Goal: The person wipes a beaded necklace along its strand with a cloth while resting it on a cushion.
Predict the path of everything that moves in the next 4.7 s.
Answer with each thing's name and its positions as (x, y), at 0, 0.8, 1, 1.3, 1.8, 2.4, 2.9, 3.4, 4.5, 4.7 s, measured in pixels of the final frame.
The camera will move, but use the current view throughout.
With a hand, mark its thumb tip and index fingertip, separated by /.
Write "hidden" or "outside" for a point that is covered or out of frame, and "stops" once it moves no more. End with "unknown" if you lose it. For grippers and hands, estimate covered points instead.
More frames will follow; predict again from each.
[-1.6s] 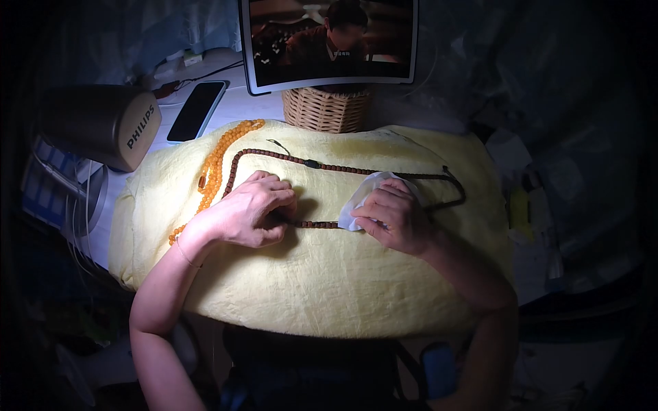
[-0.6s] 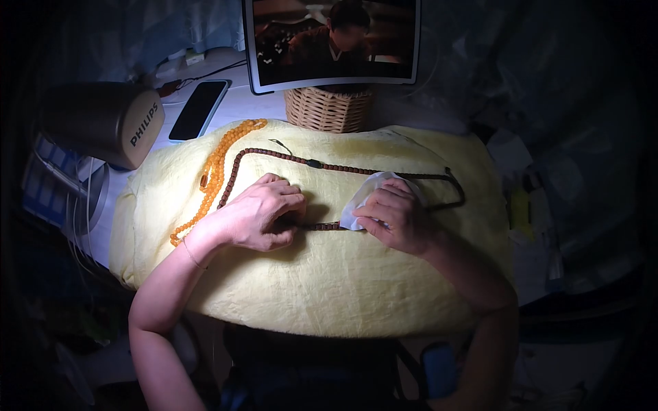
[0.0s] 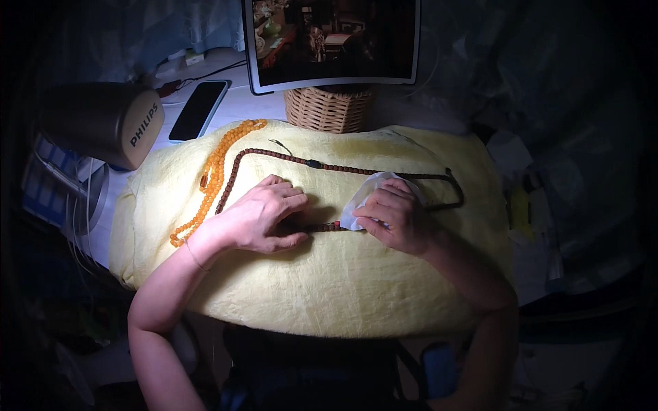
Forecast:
dark brown beaded necklace: (325, 227) (329, 227) (328, 228) (329, 227) (329, 226) (337, 224) (333, 217) (334, 219) (343, 220) (343, 220)
left hand: (297, 236)/(299, 215) (308, 240)/(311, 219) (302, 242)/(304, 219) (299, 242)/(305, 220) (301, 238)/(308, 222) (310, 223)/(315, 212) (316, 219)/(315, 204) (304, 226)/(315, 201) (324, 218)/(324, 206) (326, 215)/(323, 207)
right hand: (360, 221)/(363, 215) (360, 220)/(363, 215) (359, 222)/(364, 215) (360, 222)/(365, 216) (359, 222)/(365, 215) (360, 215)/(368, 212) (361, 219)/(369, 210) (367, 202)/(374, 197) stops

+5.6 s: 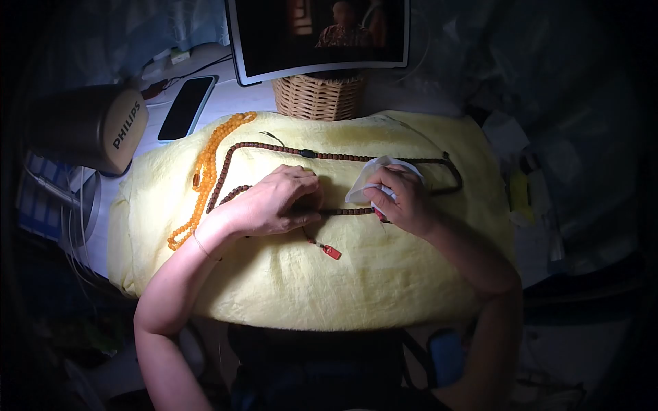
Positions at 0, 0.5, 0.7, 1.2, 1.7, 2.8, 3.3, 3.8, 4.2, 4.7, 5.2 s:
dark brown beaded necklace: (337, 212) (336, 210) (333, 211) (334, 210) (337, 212) (340, 213) (341, 214) (340, 216) (343, 217) (336, 218) (333, 171)
white wiping cloth: (373, 177) (373, 177) (373, 179) (373, 178) (380, 182) (377, 185) (377, 185) (377, 185) (377, 185) (371, 189) (401, 166)
left hand: (315, 222)/(309, 208) (302, 220)/(308, 198) (306, 223)/(309, 202) (305, 224)/(310, 204) (305, 224)/(311, 202) (315, 227)/(322, 195) (317, 229)/(327, 190) (316, 230)/(325, 192) (324, 230)/(332, 194) (330, 227)/(336, 203) (323, 172)/(326, 168)
right hand: (363, 194)/(373, 188) (362, 202)/(371, 193) (360, 209)/(366, 200) (363, 204)/(369, 195) (366, 198)/(373, 193) (366, 196)/(374, 192) (366, 197)/(374, 192) (366, 196)/(374, 192) (366, 195)/(374, 191) (357, 238)/(357, 228) (428, 134)/(408, 132)

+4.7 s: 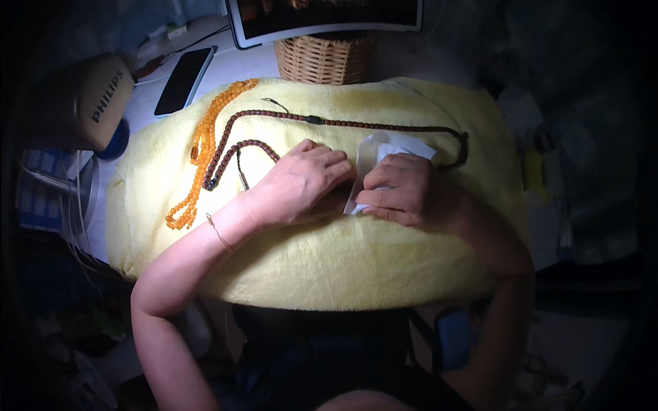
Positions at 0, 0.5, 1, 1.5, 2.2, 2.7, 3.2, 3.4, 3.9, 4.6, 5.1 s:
dark brown beaded necklace: (344, 190) (342, 139) (350, 144) (344, 128) (412, 114) (394, 119) (376, 166) (377, 169) (399, 163) (385, 186) (392, 185)
white wiping cloth: (382, 159) (414, 136) (373, 205) (413, 204) (541, 176) (500, 156) (491, 161) (491, 164) (431, 139) stops
left hand: (337, 199)/(344, 174) (331, 140)/(334, 136) (344, 196)/(385, 158) (283, 135)/(294, 60) (252, 102)/(247, 50) (243, 143)/(259, 96) (244, 205)/(267, 174) (260, 203)/(271, 184) (392, 153)/(393, 146) (366, 169)/(381, 164) (360, 168)/(367, 160)
right hand: (367, 212)/(367, 201) (445, 104)/(422, 101) (391, 157)/(366, 154) (427, 165)/(405, 179) (533, 161)/(529, 161) (499, 157)/(494, 146) (488, 149)/(484, 147) (489, 150)/(486, 151) (441, 115)/(424, 110) (440, 120)/(417, 118) (438, 121)/(420, 122)

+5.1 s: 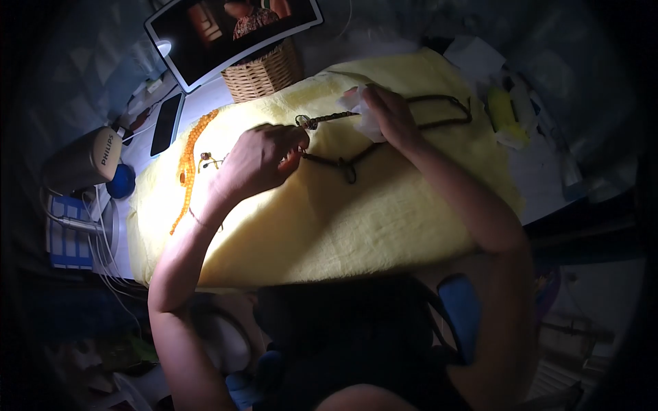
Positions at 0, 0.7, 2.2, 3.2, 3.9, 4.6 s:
dark brown beaded necklace: (335, 162) (357, 160) (243, 166) (272, 172) stops
white wiping cloth: (366, 114) (364, 115) (271, 142) (312, 150) stops
left hand: (296, 155)/(300, 147) (342, 185)/(353, 173) (235, 185)/(233, 173) (232, 179)/(231, 168) (229, 181)/(228, 173) (237, 186)/(235, 176)
right hand: (363, 91)/(355, 99) (362, 92)/(350, 101) (247, 181)/(251, 173) (311, 179)/(308, 169) stops

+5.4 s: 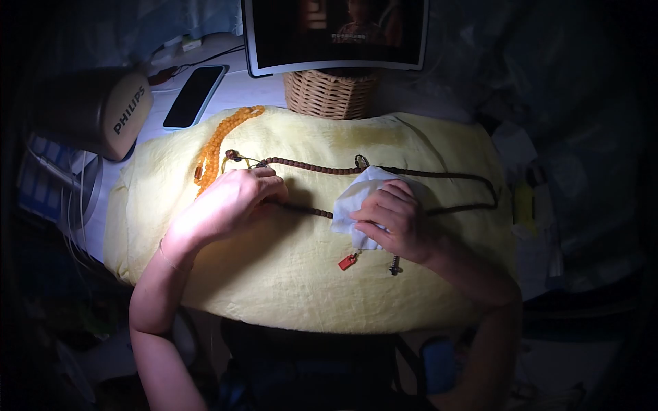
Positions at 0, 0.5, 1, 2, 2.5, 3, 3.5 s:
left hand: (268, 210)/(277, 198) (268, 214)/(272, 199) (258, 215)/(266, 201) (254, 216)/(263, 205) (256, 211)/(270, 198) (261, 221)/(264, 205) (270, 221)/(269, 210)

